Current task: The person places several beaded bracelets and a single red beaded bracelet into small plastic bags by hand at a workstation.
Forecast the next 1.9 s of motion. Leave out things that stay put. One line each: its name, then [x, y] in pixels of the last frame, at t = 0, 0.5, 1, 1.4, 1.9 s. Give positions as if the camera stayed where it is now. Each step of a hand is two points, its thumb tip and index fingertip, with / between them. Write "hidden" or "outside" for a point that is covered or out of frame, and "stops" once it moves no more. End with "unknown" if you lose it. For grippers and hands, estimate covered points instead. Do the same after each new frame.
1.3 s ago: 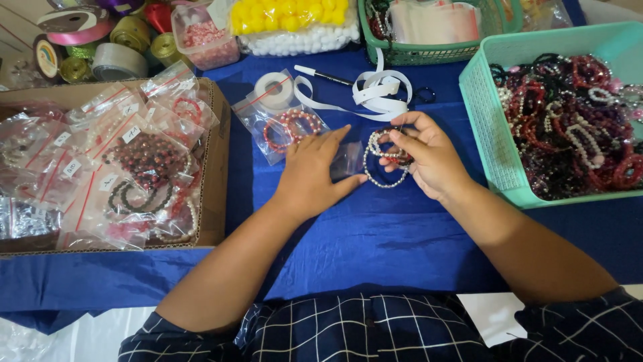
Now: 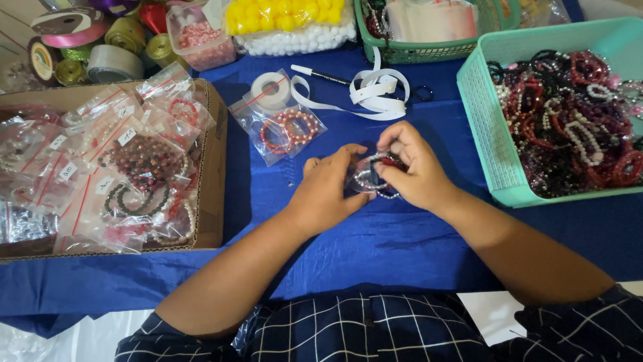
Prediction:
bunch of silver, white and dark red beaded bracelets: [385, 172] [384, 173] [370, 168] [361, 149] [353, 154]
small clear plastic bag: [362, 176] [360, 174] [361, 171] [350, 161] [350, 169]
left hand: [371, 199]/[363, 151] [372, 195]/[360, 146] [374, 191]/[364, 141] [368, 178]/[345, 127] [370, 182]/[348, 126]
right hand: [379, 166]/[377, 148] [372, 167]/[376, 155] [379, 158]/[378, 150] [378, 156]/[390, 131] [371, 166]/[375, 157]

